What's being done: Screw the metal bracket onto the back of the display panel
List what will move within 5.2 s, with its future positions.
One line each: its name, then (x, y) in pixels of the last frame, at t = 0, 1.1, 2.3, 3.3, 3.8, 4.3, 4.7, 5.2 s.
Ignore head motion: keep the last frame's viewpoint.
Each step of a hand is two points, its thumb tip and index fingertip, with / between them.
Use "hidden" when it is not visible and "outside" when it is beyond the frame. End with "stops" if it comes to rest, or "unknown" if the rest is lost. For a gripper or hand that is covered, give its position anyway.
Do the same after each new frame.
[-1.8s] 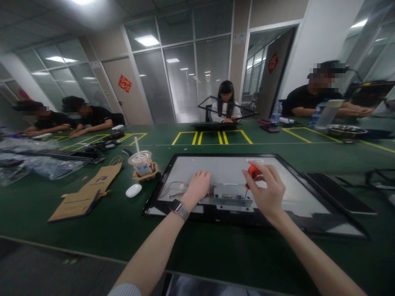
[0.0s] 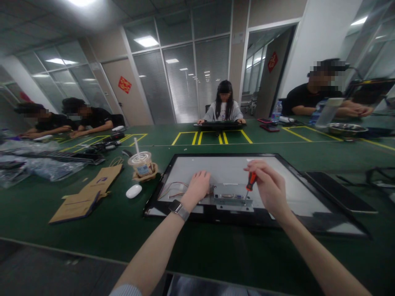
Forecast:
right hand: (256, 169)/(251, 173) (257, 168)/(250, 172) (249, 173)/(243, 172) (250, 170)/(247, 163) (253, 169)/(250, 168) (257, 168)/(250, 168) (253, 169)/(247, 165) (251, 169)/(249, 167)

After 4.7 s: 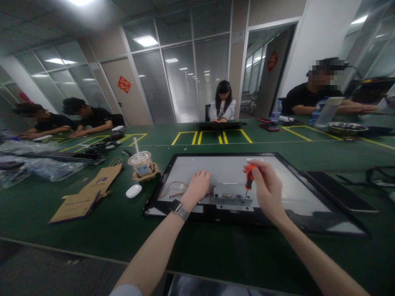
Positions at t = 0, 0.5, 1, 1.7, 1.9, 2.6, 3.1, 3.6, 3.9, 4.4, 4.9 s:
right hand: (253, 168)/(247, 164) (251, 169)/(249, 167) (251, 171)/(248, 171) (246, 174)/(243, 172) (247, 175)/(243, 171) (253, 174)/(246, 174) (259, 173)/(249, 175) unknown

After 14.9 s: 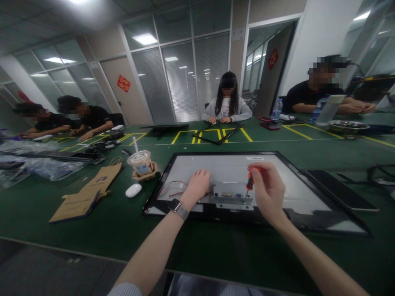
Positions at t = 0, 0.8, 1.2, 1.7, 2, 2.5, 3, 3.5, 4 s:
right hand: (254, 169)/(250, 167) (259, 170)/(251, 170) (255, 170)/(250, 170) (250, 170)/(250, 170) (254, 170)/(251, 166) (251, 170)/(249, 169) (250, 171)/(249, 168) (248, 172)/(246, 169) (245, 174)/(242, 170)

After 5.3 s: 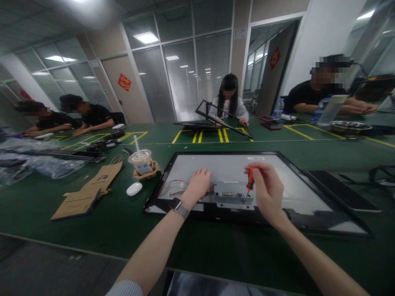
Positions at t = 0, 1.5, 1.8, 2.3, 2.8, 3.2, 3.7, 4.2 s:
orange and black screwdriver: (251, 180) (251, 179) (251, 180) (250, 180) (248, 181) (247, 181) (239, 177) (239, 176)

